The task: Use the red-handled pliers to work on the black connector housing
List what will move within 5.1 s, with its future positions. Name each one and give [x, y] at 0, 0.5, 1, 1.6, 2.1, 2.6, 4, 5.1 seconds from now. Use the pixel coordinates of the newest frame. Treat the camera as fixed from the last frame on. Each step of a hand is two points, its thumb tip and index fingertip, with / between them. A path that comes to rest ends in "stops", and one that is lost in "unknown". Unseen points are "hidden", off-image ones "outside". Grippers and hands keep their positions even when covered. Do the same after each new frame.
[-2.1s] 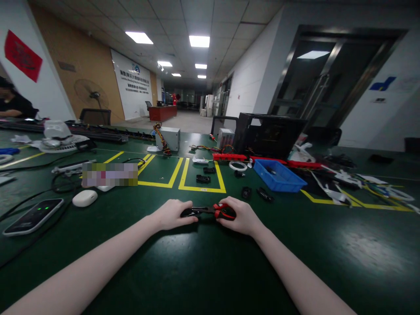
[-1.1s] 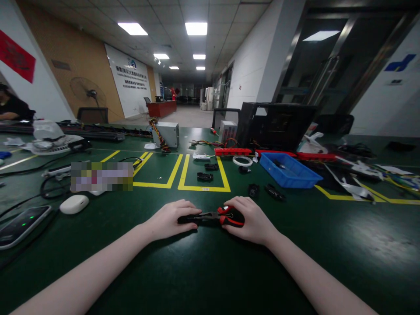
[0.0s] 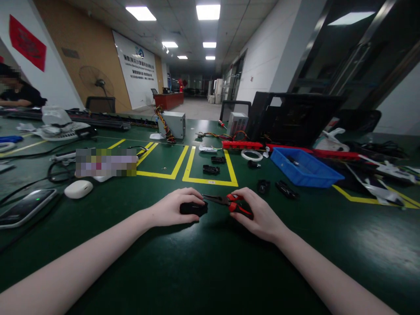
red-handled pliers: [233, 204] [230, 209] [229, 207] [230, 208] [230, 208] [232, 209] [234, 213] [233, 213]
right hand: [233, 212]/[231, 196] [230, 218]/[232, 201] [230, 216]/[232, 201] [230, 217]/[233, 203] [230, 216]/[233, 204] [231, 216]/[234, 201] [233, 221]/[235, 203] [239, 220]/[234, 208]

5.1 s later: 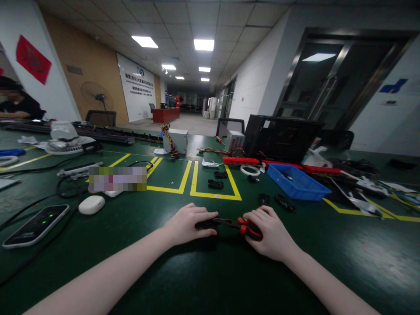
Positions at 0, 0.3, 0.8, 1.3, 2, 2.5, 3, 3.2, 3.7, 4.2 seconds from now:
red-handled pliers: [241, 226] [243, 227] [243, 226] [243, 226] [243, 226] [244, 224] [246, 222] [246, 218] [244, 220] [243, 225]
left hand: [214, 232]/[219, 214] [214, 232]/[221, 216] [212, 234]/[221, 214] [215, 234]/[222, 216] [212, 233]/[221, 214] [212, 233]/[213, 220] [214, 232]/[216, 222] [213, 238]/[217, 228] [211, 233]/[219, 225] [210, 232]/[217, 224]
right hand: [247, 232]/[242, 221] [247, 232]/[243, 219] [248, 231]/[244, 218] [248, 230]/[244, 217] [249, 232]/[245, 218] [250, 228]/[247, 215] [251, 227]/[248, 213] [253, 222]/[247, 208] [244, 227]/[245, 213] [242, 232]/[244, 217]

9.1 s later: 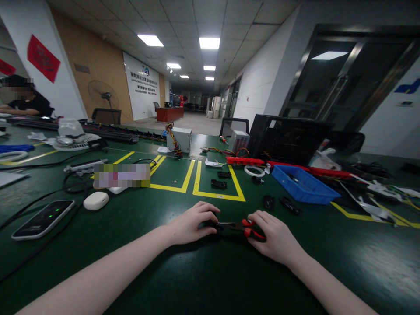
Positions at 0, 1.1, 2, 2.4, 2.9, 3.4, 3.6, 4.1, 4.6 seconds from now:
left hand: [214, 232]/[218, 227] [214, 230]/[220, 225] [219, 248]/[213, 230] [220, 243]/[212, 229] [219, 240]/[214, 223] [216, 233]/[217, 216] [216, 231]/[220, 209] [217, 233]/[220, 218] [217, 237]/[221, 222]

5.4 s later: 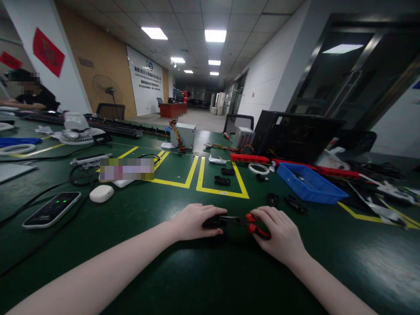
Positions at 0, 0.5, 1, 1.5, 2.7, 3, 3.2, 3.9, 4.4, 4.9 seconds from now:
right hand: [256, 226]/[252, 214] [255, 227]/[249, 215] [254, 227]/[249, 215] [254, 227]/[249, 215] [249, 233]/[248, 222] [249, 231]/[246, 220] [251, 227]/[247, 215] [251, 225]/[242, 213] [243, 230]/[245, 212] [255, 219]/[248, 216]

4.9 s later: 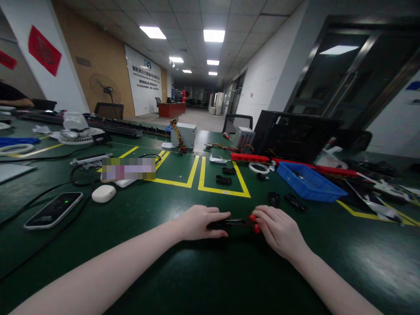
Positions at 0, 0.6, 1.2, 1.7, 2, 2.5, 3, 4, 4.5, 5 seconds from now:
red-handled pliers: [252, 223] [252, 225] [251, 226] [249, 225] [251, 228] [252, 226] [252, 226] [250, 223] [245, 216] [247, 221]
black connector housing: [218, 226] [218, 226] [217, 227] [219, 227] [219, 228] [218, 226] [219, 226] [218, 223] [215, 216] [216, 220]
left hand: [226, 236]/[232, 214] [226, 234]/[232, 219] [226, 237]/[231, 218] [227, 238]/[232, 221] [227, 239]/[232, 222] [225, 235]/[233, 216] [226, 237]/[233, 217] [225, 230]/[230, 213] [222, 221]/[227, 205] [220, 227]/[228, 206]
right hand: [258, 218]/[251, 215] [256, 218]/[252, 221] [255, 220]/[251, 220] [251, 224]/[250, 222] [246, 231]/[249, 224] [245, 230]/[249, 222] [248, 227]/[249, 220] [247, 225]/[248, 220] [245, 219]/[245, 213] [247, 224]/[248, 218]

